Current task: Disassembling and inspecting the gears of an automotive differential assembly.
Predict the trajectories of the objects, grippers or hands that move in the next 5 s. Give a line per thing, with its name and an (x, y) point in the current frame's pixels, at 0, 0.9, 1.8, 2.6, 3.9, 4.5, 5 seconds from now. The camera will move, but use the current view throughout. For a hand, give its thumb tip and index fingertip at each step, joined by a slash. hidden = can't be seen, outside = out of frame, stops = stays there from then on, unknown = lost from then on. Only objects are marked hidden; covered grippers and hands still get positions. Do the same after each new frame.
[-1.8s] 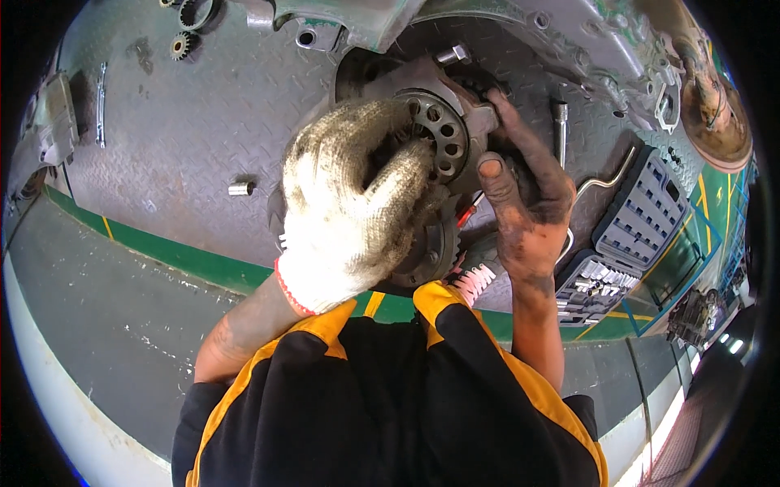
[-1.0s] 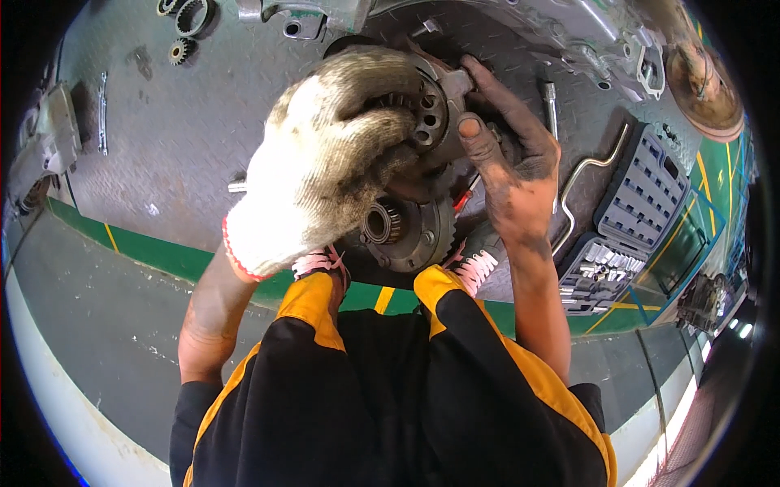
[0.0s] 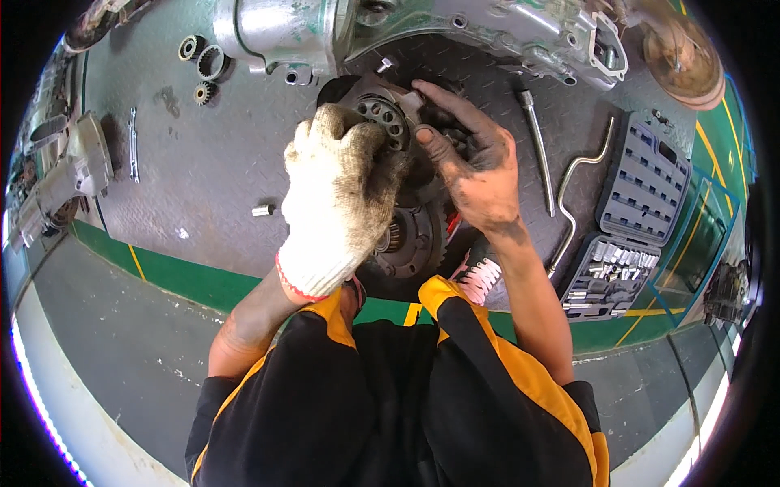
perforated bearing adjuster ring: (379, 124) (393, 124) (398, 139) (398, 136) (411, 133) (406, 134) (393, 129)
rusty differential carrier housing: (372, 100) (372, 97) (349, 124) (383, 106) (387, 103) (382, 109) (369, 106)
left hand: (385, 164)/(378, 137) (389, 171)/(388, 133) (397, 190)/(390, 141) (363, 181)/(374, 126) (374, 186)/(392, 144) (366, 198)/(382, 145) (385, 189)/(389, 151)
right hand: (415, 138)/(417, 85) (413, 130)/(431, 100) (406, 138)/(415, 105) (422, 176)/(423, 94) (426, 156)/(426, 89) (413, 145)/(427, 97) (397, 127)/(409, 106)

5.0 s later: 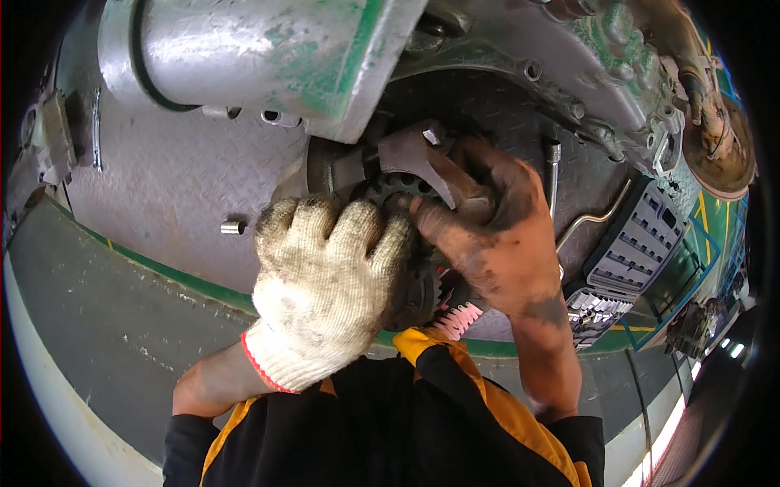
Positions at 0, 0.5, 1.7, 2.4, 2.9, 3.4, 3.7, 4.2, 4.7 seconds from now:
perforated bearing adjuster ring: (405, 195) (406, 192) (404, 208) (402, 211) (399, 217) (401, 212) (421, 244) stops
rusty differential carrier housing: (380, 164) (383, 157) (377, 165) (387, 165) (383, 171) (394, 179) (415, 200) (427, 214) (418, 223)
left hand: (384, 268)/(394, 221) (389, 247)/(395, 209) (384, 280)/(398, 218) (363, 265)/(384, 216) (387, 276)/(387, 216) (404, 274)/(392, 211) (460, 254)/(415, 124) (449, 230)/(433, 143) (448, 237)/(427, 133)
right hand: (415, 207)/(433, 172) (429, 193)/(455, 159) (432, 207)/(466, 166) (426, 211)/(454, 155) (415, 224)/(440, 180) (445, 221)/(447, 170) (441, 204)/(439, 179) (439, 253)/(447, 255) (564, 231)/(575, 227)

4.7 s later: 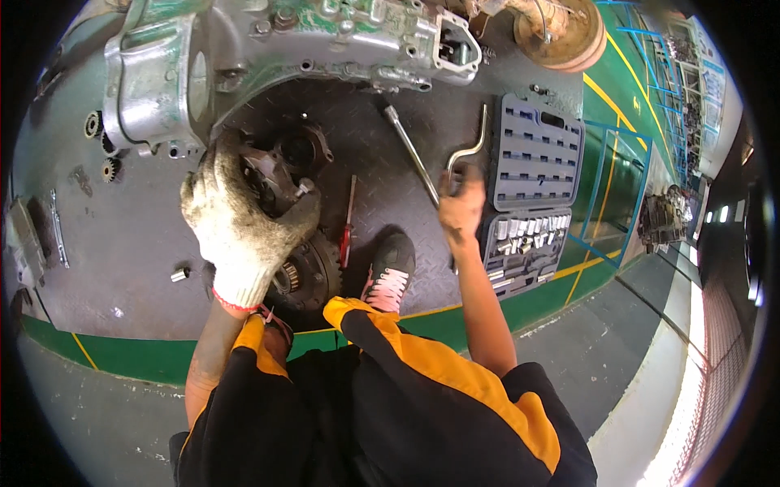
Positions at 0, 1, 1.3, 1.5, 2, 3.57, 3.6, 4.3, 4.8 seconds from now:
large chrome socket: (180, 274) (180, 274) (180, 274) (180, 274) (180, 274) (321, 173) (320, 172) (343, 175) (339, 175)
left hand: (298, 190)/(244, 125) (289, 194)/(239, 125) (291, 190)/(244, 122) (291, 190)/(245, 124) (319, 200)/(256, 140) (310, 193)/(242, 135) (311, 194)/(245, 134) (312, 196)/(238, 127) (317, 203)/(237, 127)
right hand: (448, 175)/(458, 168) (463, 258)/(460, 261) (452, 262)/(463, 257) (418, 254)/(424, 240) (385, 283)/(378, 263) (328, 186)/(317, 160) (328, 184)/(315, 158) (347, 187)/(339, 167) (391, 185)/(402, 159)

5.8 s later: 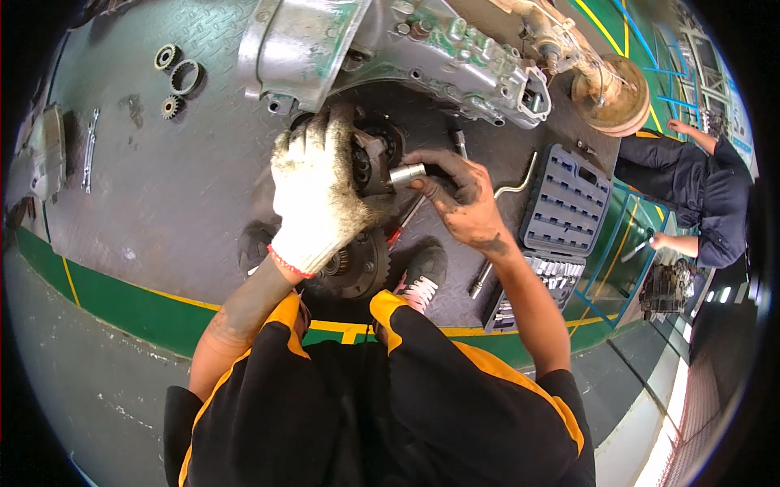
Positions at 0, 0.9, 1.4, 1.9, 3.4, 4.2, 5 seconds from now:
rusty differential carrier housing: (366, 168) (368, 169) (368, 169) (311, 179) (313, 179) (368, 173) (328, 181)
large chrome socket: (407, 174) (404, 178) (400, 187) (418, 184) (416, 184) (402, 190) (411, 189)
left hand: (388, 193)/(345, 103) (391, 192)/(346, 105) (392, 194)/(349, 114) (397, 198)/(357, 122) stops
right hand: (411, 185)/(408, 160) (414, 178)/(421, 167) (412, 186)/(407, 162) (427, 176)/(424, 169) (419, 174)/(422, 164) (411, 186)/(413, 173) (417, 185)/(413, 167)

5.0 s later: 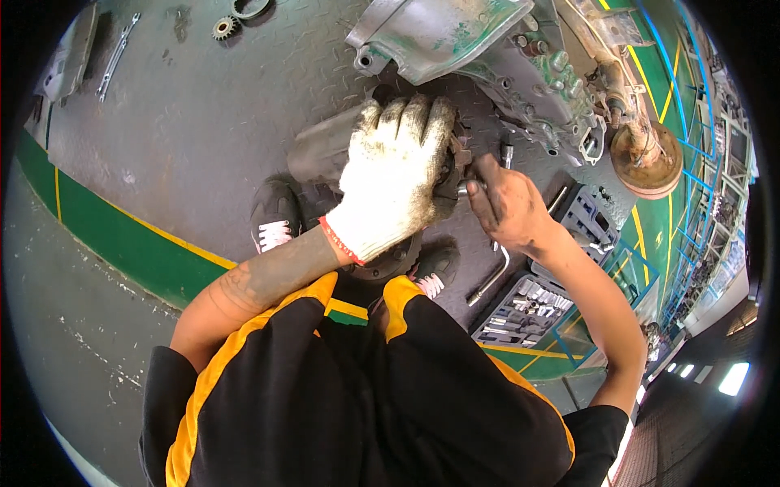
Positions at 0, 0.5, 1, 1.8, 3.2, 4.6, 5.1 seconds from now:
rusty differential carrier housing: (390, 156) (393, 156) (424, 159) (441, 164) (431, 191) (438, 197) (438, 197)
large chrome socket: (467, 189) (469, 189) (465, 188) (460, 184) (435, 223) hidden hidden
cranked speed handle wrench: (505, 252) (505, 252) (505, 252) (505, 252) (505, 252) (491, 237) (621, 358)
small chrome socket: (474, 298) (474, 298) (474, 298) (474, 298) hidden (461, 338) hidden
left hand: (440, 189)/(448, 106) (435, 191)/(443, 106) (439, 192)/(441, 102) (446, 200)/(468, 107) (421, 228)/(473, 176) (514, 297)/(560, 277) (562, 314)/(565, 286)
right hand: (471, 187)/(470, 167) (461, 182)/(469, 187) (462, 165)/(470, 187) (464, 185)/(466, 160) (454, 189)/(422, 204) (483, 275)/(487, 272) (653, 348)/(623, 352)

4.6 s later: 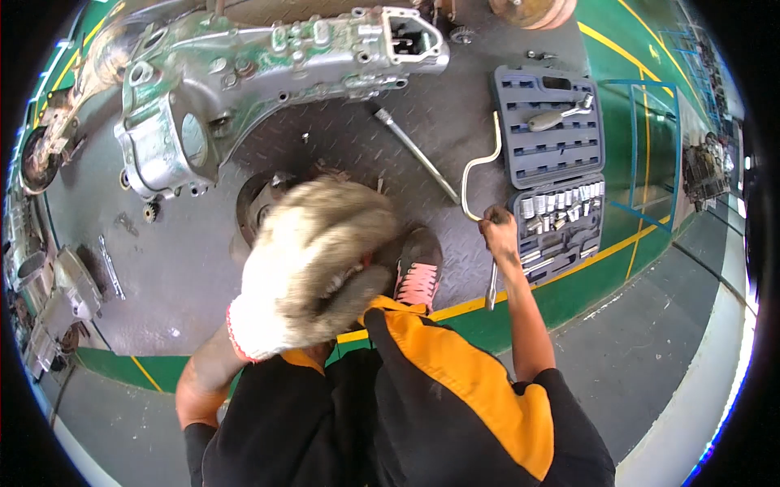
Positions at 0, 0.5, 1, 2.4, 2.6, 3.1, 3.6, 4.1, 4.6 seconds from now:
large chrome socket: hidden hidden (319, 227) hidden hidden hidden hidden (414, 168) (422, 180)
cranked speed handle wrench: (467, 185) (659, 240) (670, 242) (508, 202) (504, 213) (527, 196) (542, 196) (578, 226) (553, 238)
small chrome socket: (490, 301) hidden hidden (496, 173) stops
left hand: (375, 277)/(392, 228) (525, 231)/(507, 196) (461, 202)/(447, 190) (337, 219)/(326, 169) (332, 184)/(318, 176) (314, 204)/(311, 202) (340, 208)/(304, 199) (414, 154)/(424, 164) (429, 193)/(423, 170)
right hand: (483, 224)/(486, 219) (678, 192)/(640, 226) (704, 224)/(690, 230) (622, 168)/(583, 187) (581, 186)/(555, 196) (523, 205)/(504, 216) (512, 219)/(508, 240) (621, 273)/(585, 297) (629, 263)/(594, 286)

